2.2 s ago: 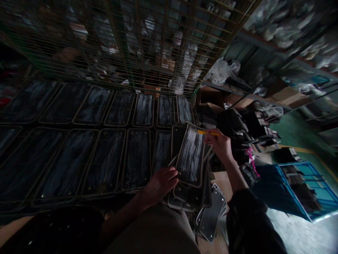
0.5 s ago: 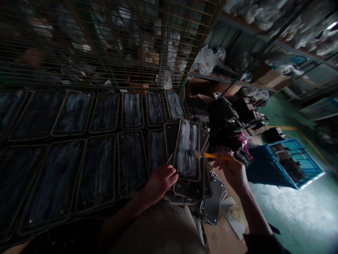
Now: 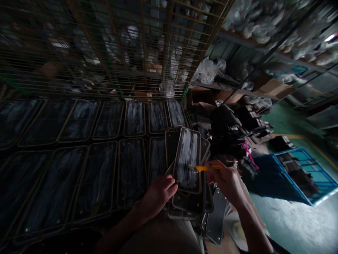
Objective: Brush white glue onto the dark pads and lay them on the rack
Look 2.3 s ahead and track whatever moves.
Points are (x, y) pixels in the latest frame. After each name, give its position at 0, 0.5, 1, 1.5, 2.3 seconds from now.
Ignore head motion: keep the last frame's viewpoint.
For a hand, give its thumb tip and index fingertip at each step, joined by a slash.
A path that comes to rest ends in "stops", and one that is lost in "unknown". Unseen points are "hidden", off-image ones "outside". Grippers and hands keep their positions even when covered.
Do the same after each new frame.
yellow-handled glue brush: (203, 168) (203, 133) (191, 150) (198, 189) (214, 152)
left hand: (174, 191)/(179, 187) (173, 190)/(177, 186) (173, 191)/(178, 188) (172, 190)/(175, 189) (176, 174)/(179, 164)
right hand: (209, 163)/(206, 166) (208, 134)/(206, 134) (197, 152)/(194, 151) (210, 191)/(207, 190) (209, 165)/(206, 156)

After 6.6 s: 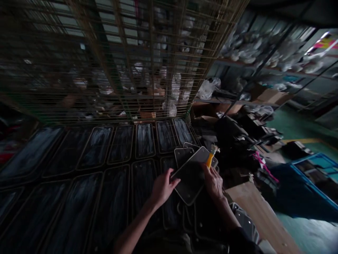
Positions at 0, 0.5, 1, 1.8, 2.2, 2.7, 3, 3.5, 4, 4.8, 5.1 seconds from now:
yellow-handled glue brush: (211, 158) (233, 175) (219, 169) (221, 228) (211, 163) (212, 221) (208, 217) (202, 199) (204, 157) (206, 157) (207, 158)
dark pad with light trim: (192, 176) (201, 184) (200, 191) stops
left hand: (179, 180)/(177, 174) (194, 201)/(185, 202) (192, 210)/(185, 215) (190, 213)/(185, 216) (190, 211)/(185, 216) stops
right hand: (208, 172)/(203, 165) (223, 186)/(221, 177) (230, 182)/(225, 174) (237, 243)/(224, 231) (218, 167)/(213, 161) (228, 233)/(216, 223) (221, 211)/(213, 210) (215, 193)/(208, 192) (210, 161)/(207, 158) stops

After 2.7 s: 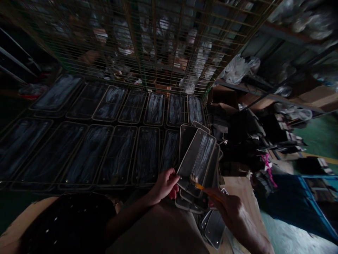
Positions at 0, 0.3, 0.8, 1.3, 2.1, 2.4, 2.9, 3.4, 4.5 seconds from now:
yellow-handled glue brush: (202, 188) (199, 184) (198, 170) (211, 136) (213, 136) (214, 139) (208, 180) (207, 198) (208, 195)
right hand: (213, 200)/(205, 190) (213, 183)/(205, 181) (212, 167)/(205, 166) (217, 141)/(214, 137) (219, 140)/(216, 137) (217, 143)/(214, 139) (223, 186)/(217, 179) (224, 208)/(217, 202) (222, 200)/(215, 196)

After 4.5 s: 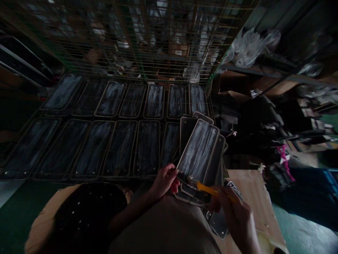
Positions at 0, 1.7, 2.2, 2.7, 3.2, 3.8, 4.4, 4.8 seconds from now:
yellow-handled glue brush: (205, 188) hidden hidden hidden (218, 148) (242, 159) (237, 147) (235, 148)
dark pad with light trim: (198, 153) (193, 150) (150, 114) (119, 104) (89, 95) stops
dark pad with light trim: hidden hidden hidden hidden (202, 162) (203, 166) (194, 158) (192, 160)
left hand: (181, 170)/(178, 173) (165, 161)/(169, 160) (95, 105)/(108, 103) unknown

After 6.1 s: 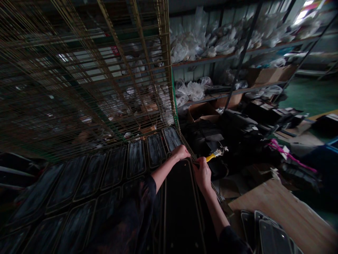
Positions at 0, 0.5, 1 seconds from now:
yellow-handled glue brush: (212, 157) (212, 157) (239, 184)
left hand: (190, 157)/(189, 157) (189, 150)/(186, 151) (185, 175)/(186, 177)
right hand: (196, 163)/(197, 162) (197, 164)/(197, 160) (219, 200)/(217, 187)

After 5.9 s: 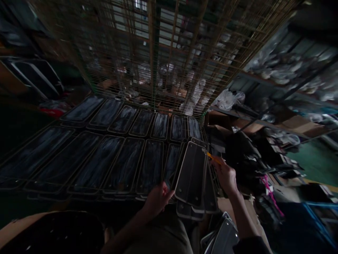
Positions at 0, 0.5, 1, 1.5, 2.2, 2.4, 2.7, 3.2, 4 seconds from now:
yellow-handled glue brush: (211, 157) (207, 161) (209, 180) (203, 152) (203, 150) (200, 148) (199, 152) (191, 180) (206, 196)
left hand: (173, 189)/(168, 194) (177, 191)/(174, 201) (178, 194)/(176, 204) (176, 196)/(176, 205) (177, 194)/(176, 204) (176, 194)/(175, 204) (176, 194)/(175, 204) (176, 193)/(175, 201) (177, 194)/(175, 201)
right hand: (214, 161)/(211, 156) (212, 168)/(208, 163) (220, 186)/(214, 180) (208, 157)/(205, 153) (208, 154)/(205, 151) (204, 152)/(201, 149) (205, 155)/(201, 152) (200, 186)/(194, 182) (217, 198)/(212, 195)

